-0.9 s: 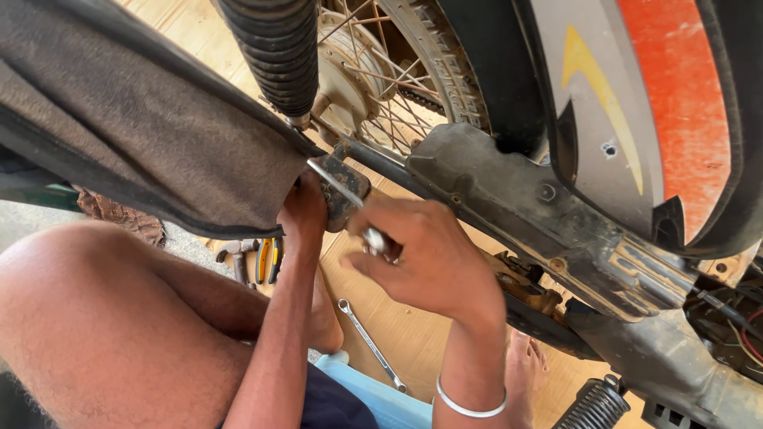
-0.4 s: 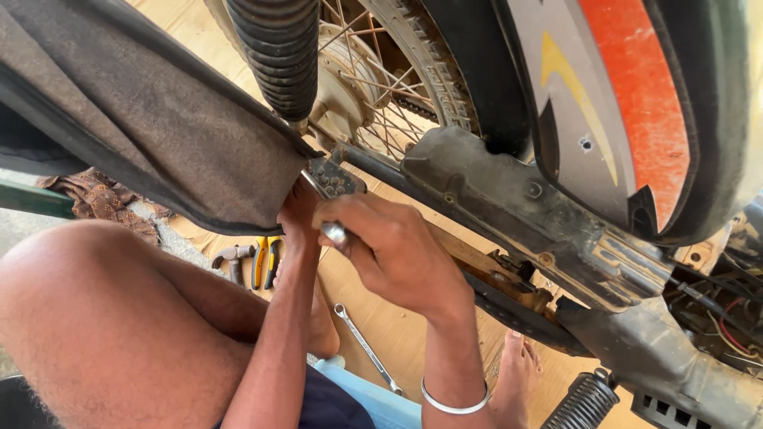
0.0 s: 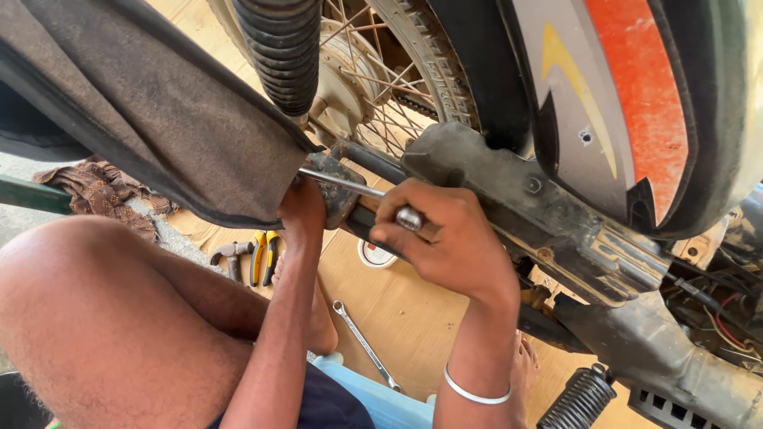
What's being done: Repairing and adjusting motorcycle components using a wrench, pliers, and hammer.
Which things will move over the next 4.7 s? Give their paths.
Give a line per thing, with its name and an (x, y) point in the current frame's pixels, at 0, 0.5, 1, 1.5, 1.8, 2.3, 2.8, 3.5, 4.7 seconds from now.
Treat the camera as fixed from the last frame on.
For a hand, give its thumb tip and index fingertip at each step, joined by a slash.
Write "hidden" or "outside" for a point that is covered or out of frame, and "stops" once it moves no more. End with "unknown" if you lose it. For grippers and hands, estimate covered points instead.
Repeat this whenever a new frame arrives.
silver offset ring wrench: (360, 189) (348, 198) (346, 205) (347, 205) (345, 208) (342, 186) (357, 171) (402, 297) (385, 274)
left hand: (303, 168)/(297, 167) (292, 177)/(294, 184) (291, 175)/(296, 180) (296, 171)/(296, 168) (300, 165)/(296, 159) (309, 169)/(306, 166) (297, 166)/(299, 161) (301, 165)/(293, 155) (279, 169)/(267, 152)
right hand: (377, 229)/(389, 217) (362, 254)/(371, 241) (367, 279)/(376, 253) (366, 275)/(377, 258) (361, 282)/(375, 266) (335, 241)/(351, 224) (378, 209)/(379, 205) (422, 294)/(409, 275) (412, 280)/(368, 275)

